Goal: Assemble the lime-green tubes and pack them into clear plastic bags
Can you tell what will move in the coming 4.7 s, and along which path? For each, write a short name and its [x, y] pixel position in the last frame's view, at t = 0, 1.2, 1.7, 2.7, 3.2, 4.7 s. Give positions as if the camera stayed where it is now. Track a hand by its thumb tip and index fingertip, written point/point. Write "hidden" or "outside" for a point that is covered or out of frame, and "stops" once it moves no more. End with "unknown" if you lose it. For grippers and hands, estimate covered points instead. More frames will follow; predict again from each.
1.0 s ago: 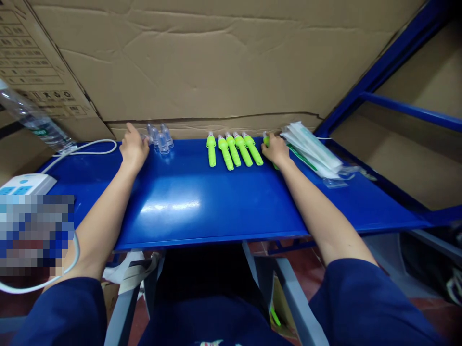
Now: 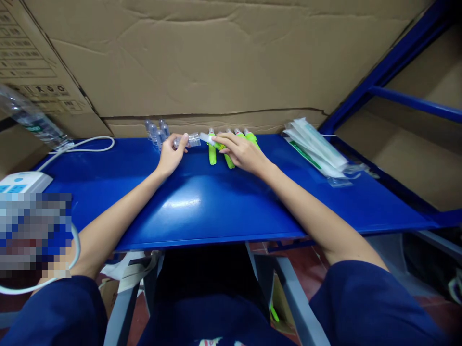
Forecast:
lime-green tube: [222, 144] [220, 153] [218, 154] [219, 159] [217, 151] [280, 115]
clear plastic cap: [188, 141] [193, 157] [192, 156] [196, 158] [191, 155] [316, 85]
left hand: [189, 133]/[188, 141] [208, 163]/[203, 149] [207, 163]/[197, 151] [208, 162]/[201, 151] [204, 163]/[192, 151] [173, 142]/[161, 121]
right hand: [222, 150]/[207, 139] [224, 161]/[225, 151] [224, 149]/[226, 157] [226, 151]/[230, 168] [222, 152]/[225, 150] [251, 130]/[258, 130]

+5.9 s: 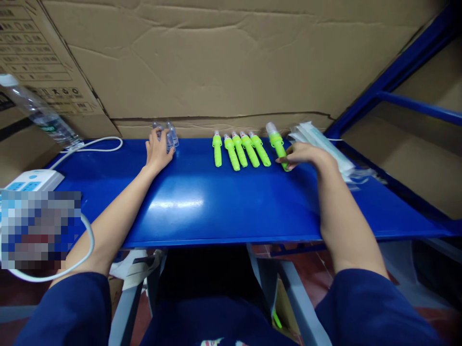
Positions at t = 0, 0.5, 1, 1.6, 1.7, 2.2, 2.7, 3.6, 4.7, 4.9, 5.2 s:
lime-green tube: hidden [273, 152] [277, 152] [280, 153] stops
lime-green tube: [260, 149] [260, 149] [260, 149] [260, 149] [260, 149] [260, 149] [260, 149] [261, 132] [228, 155] [226, 156] [223, 159]
clear plastic cap: hidden [262, 136] [275, 137] [272, 136] [271, 136] [279, 137] stops
clear plastic cap: hidden hidden hidden hidden hidden hidden hidden [179, 144] [200, 157] stops
left hand: [176, 147]/[170, 130] [174, 152]/[172, 132] [176, 151]/[172, 131] [175, 151]/[171, 131] [175, 151]/[172, 131] [175, 151]/[172, 131] [176, 149]/[172, 130] [189, 140]/[176, 134] [212, 160]/[205, 153] [214, 165]/[209, 155] [213, 169]/[209, 153]

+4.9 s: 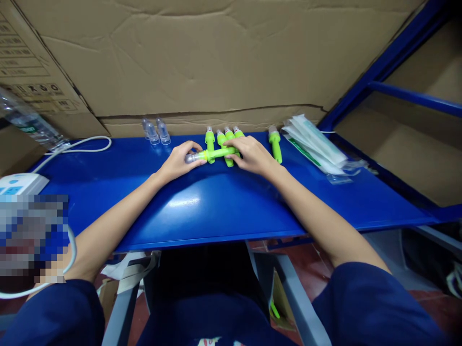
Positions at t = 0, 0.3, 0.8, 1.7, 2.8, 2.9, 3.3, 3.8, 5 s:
left hand: [206, 162]/[202, 152] [206, 166]/[201, 150] [204, 160]/[201, 148] [201, 162]/[197, 148] [192, 163]/[195, 152] [192, 163]/[196, 151] [192, 162]/[194, 152] [196, 164]/[194, 155] [200, 163]/[199, 152]
right hand: [227, 155]/[221, 147] [223, 157]/[218, 149] [225, 146]/[225, 143] [232, 143]/[233, 151] [222, 155]/[226, 161] [222, 153]/[228, 164] [223, 146]/[228, 164] [214, 158]/[220, 157] [208, 166]/[210, 159]

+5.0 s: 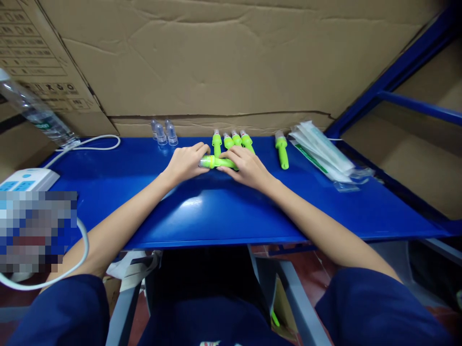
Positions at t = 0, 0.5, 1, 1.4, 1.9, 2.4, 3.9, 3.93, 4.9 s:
lime-green tube: [224, 163] [251, 135] [266, 143] [269, 150] [267, 152] [268, 152] [274, 145] stops
clear plastic cap: [203, 162] [229, 120] [259, 122] [261, 133] [258, 137] [262, 137] [271, 136] stops
clear plastic cap: [161, 136] [161, 136] [161, 136] [161, 136] [161, 136] [161, 136] hidden hidden [182, 144]
clear plastic cap: [172, 136] hidden hidden hidden hidden hidden [175, 137] [175, 136] [184, 133]
left hand: [207, 165]/[206, 154] [201, 149]/[198, 123] [194, 148]/[199, 127] [194, 148]/[199, 132] [194, 149]/[197, 139] [192, 150]/[194, 140] [170, 143]/[168, 130] [170, 143]/[168, 131] [184, 150]/[186, 136]
right hand: [216, 168]/[217, 161] [247, 137]/[248, 135] [262, 127]/[258, 138] [264, 143]/[266, 148] [263, 149]/[266, 150] [264, 149]/[273, 143] [284, 136]/[283, 136] [282, 136]/[282, 136] [270, 142]/[268, 143]

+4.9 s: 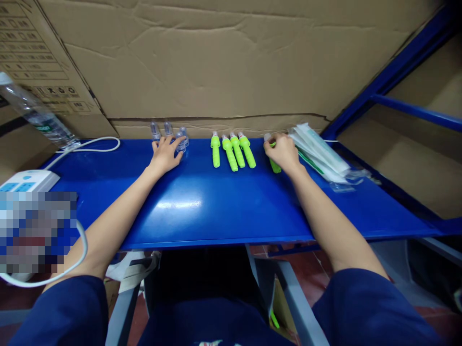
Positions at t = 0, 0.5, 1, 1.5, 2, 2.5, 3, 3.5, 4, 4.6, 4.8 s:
lime-green tube: [247, 151] [247, 151] [249, 154] [252, 160] [253, 160] [252, 160] [252, 160] [252, 160] [253, 161] [254, 155] [240, 150]
left hand: [182, 152]/[184, 138] [183, 149]/[183, 133] [183, 150]/[184, 137] [186, 153]/[190, 143] [181, 154]/[191, 144] [178, 151]/[189, 143] [177, 151]/[180, 139] [180, 149]/[177, 145] [181, 150]/[177, 147] [180, 148]/[178, 145] [184, 146]/[183, 144]
right hand: [267, 144]/[265, 145] [260, 146]/[259, 148] [249, 156]/[252, 159] [247, 156]/[248, 144] [245, 159]/[247, 143] [245, 159]/[247, 144] [245, 159]/[247, 144] [245, 160]/[246, 144] [246, 159]/[245, 143] [247, 153]/[246, 136] [240, 156]/[231, 141]

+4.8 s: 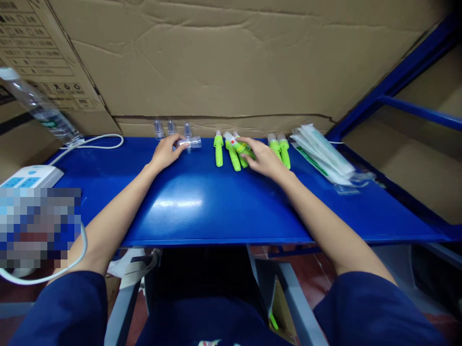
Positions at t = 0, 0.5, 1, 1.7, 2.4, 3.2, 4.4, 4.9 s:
lime-green tube: [243, 150] [237, 155] [238, 158] [234, 162] [233, 164] [225, 150] [224, 158] [219, 151]
clear plastic cap: [190, 142] [209, 153] [211, 160] [211, 162] [209, 164] [196, 154] [198, 158] [191, 153]
left hand: [187, 145]/[186, 142] [207, 156]/[206, 151] [210, 165]/[215, 154] [216, 168]/[216, 154] [219, 171]/[218, 154] [208, 158]/[207, 147] [209, 165]/[205, 150] [202, 159]/[196, 147]
right hand: [243, 155]/[234, 140] [235, 158]/[223, 141] [229, 162]/[219, 144] [226, 167]/[218, 145] [223, 168]/[217, 147] [238, 152]/[238, 146] [240, 143]/[243, 166] [234, 155]/[233, 148]

